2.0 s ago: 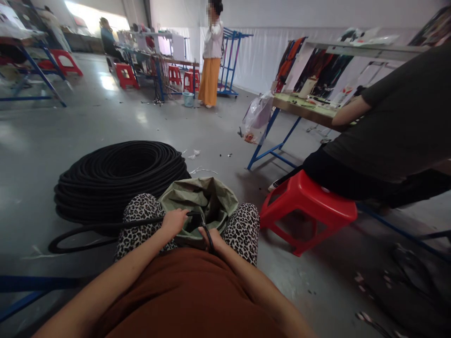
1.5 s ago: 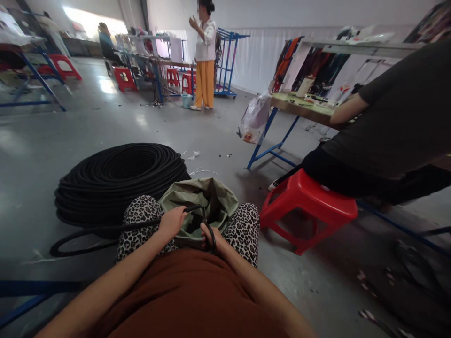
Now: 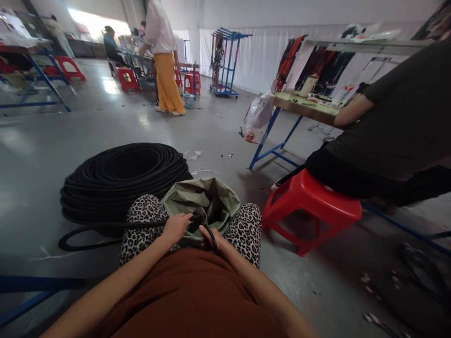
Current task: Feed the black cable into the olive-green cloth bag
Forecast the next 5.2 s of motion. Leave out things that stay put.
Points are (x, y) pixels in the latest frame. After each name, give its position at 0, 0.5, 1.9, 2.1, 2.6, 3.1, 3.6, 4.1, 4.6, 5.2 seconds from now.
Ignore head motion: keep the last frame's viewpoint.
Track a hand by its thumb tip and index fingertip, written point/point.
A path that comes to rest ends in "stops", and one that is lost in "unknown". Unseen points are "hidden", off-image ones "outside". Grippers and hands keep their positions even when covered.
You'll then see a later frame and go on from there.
left hand: (189, 222)/(192, 217) (190, 220)/(192, 216) (188, 214)/(189, 208) (189, 215)/(190, 210) (190, 219)/(192, 214) (188, 215)/(190, 210) (188, 216)/(190, 211) (189, 218)/(191, 213) (189, 220)/(193, 216) (185, 220)/(188, 214)

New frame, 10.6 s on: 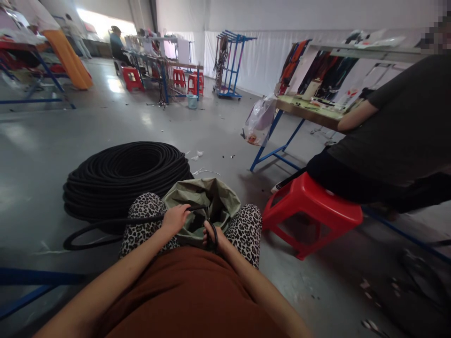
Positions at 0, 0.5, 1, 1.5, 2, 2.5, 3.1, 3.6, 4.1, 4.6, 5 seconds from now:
left hand: (188, 212)/(190, 207) (189, 213)/(191, 209) (188, 216)/(191, 212) (187, 217)/(191, 214) (188, 217)/(191, 213) (189, 217)/(191, 215) (188, 217)/(190, 214) (188, 213)/(191, 208) (189, 216)/(192, 212) stops
right hand: (204, 222)/(204, 232) (201, 224)/(201, 234) (200, 225)/(202, 235) (200, 226)/(202, 236) (201, 225)/(203, 237) (201, 229)/(204, 242) (201, 229)/(205, 240) (202, 223)/(202, 234) (200, 226)/(200, 236) stops

